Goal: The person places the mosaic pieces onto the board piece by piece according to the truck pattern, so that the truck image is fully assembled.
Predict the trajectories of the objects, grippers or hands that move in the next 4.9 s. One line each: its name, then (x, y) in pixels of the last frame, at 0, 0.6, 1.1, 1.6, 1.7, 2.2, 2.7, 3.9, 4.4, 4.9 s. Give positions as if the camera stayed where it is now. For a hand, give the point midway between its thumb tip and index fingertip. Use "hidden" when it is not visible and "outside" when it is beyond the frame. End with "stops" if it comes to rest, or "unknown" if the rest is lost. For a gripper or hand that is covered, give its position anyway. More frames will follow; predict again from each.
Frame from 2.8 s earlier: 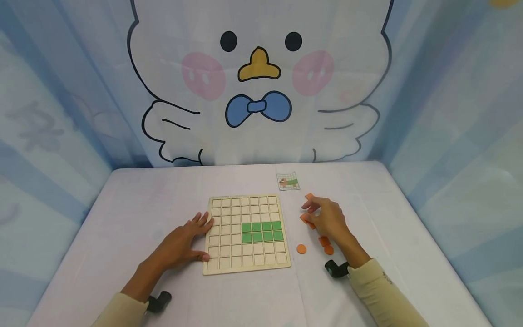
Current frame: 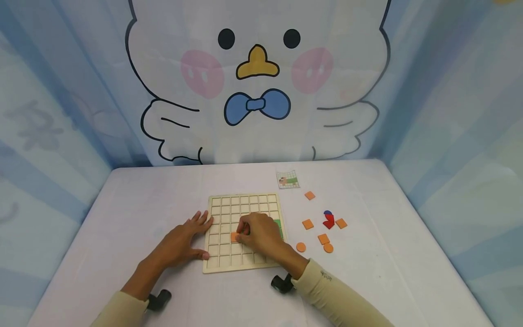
orange square tile: (308, 223) (308, 223) (308, 223) (308, 223) (307, 224) (303, 226) (284, 219) (240, 221) (235, 227) (235, 226)
right hand: (238, 235) (248, 228) (282, 219) (305, 220) (307, 222) (305, 222) (286, 217) (243, 219) (238, 223) (240, 222)

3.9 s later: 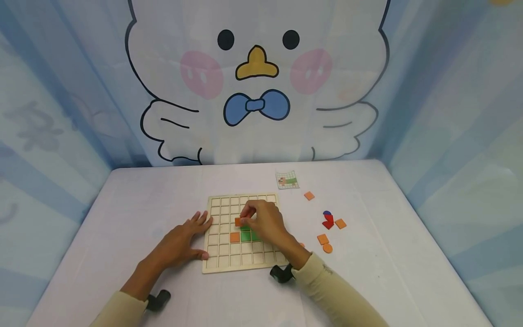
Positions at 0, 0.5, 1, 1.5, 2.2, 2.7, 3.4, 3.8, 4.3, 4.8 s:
orange square tile: (309, 195) (309, 195) (309, 195) (309, 195) (309, 195) (309, 196) (302, 199) (287, 204) (264, 210) (242, 216)
right hand: (242, 219) (237, 223) (239, 222) (264, 206) (299, 192) (310, 193) (304, 197) (289, 202) (267, 208) (244, 213)

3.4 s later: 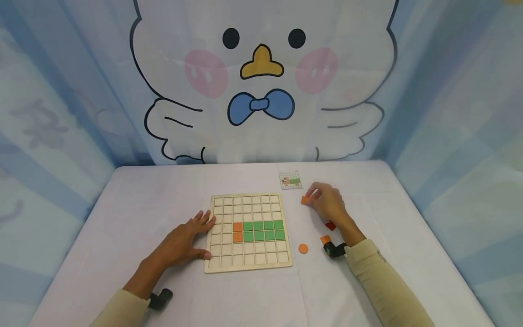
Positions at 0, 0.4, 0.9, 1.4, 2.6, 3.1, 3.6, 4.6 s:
orange square tile: (306, 200) (290, 205) (268, 210) (245, 216) (238, 217) stops
right hand: (308, 197) (293, 203) (270, 208) (247, 213) (251, 212) (280, 208) (317, 209) (332, 217)

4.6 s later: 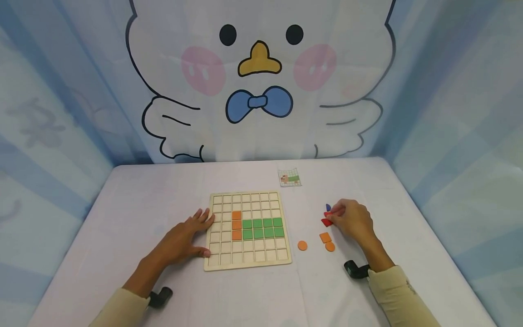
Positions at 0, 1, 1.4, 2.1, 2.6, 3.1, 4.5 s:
red quarter-circle tile: (328, 215) (296, 210) (270, 210) (234, 213) (227, 215) stops
right hand: (331, 215) (296, 206) (271, 206) (237, 210) (230, 211) (230, 214) (308, 216)

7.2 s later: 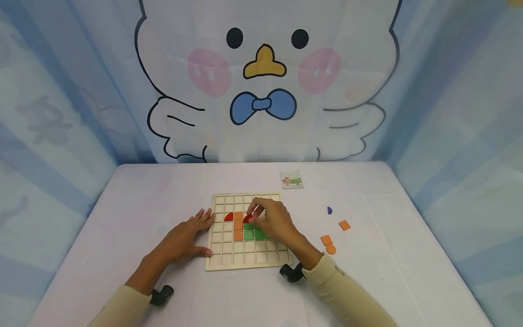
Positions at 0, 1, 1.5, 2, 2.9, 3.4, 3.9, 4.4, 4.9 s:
red quarter-circle tile: (248, 219) (219, 223) (218, 228) stops
blue semicircle tile: (329, 210) (329, 210) (329, 210) (329, 210) (329, 210) (329, 209) (329, 208) (319, 207) (295, 207)
right hand: (250, 217) (222, 220) (222, 225) (220, 224) (276, 207) (314, 202) (330, 205) (321, 208) (298, 206)

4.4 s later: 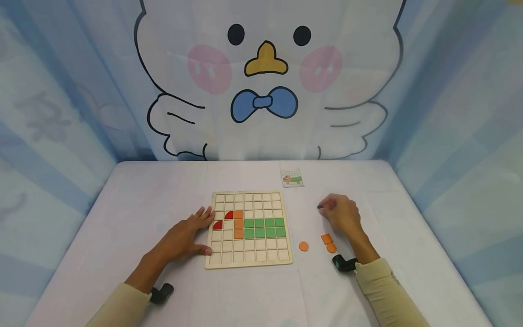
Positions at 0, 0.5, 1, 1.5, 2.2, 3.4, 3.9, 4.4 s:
blue semicircle tile: (320, 206) (296, 205) (266, 209) (237, 218) (226, 226) stops
right hand: (322, 207) (298, 204) (268, 208) (239, 217) (229, 223) (259, 219) (294, 224) (322, 231)

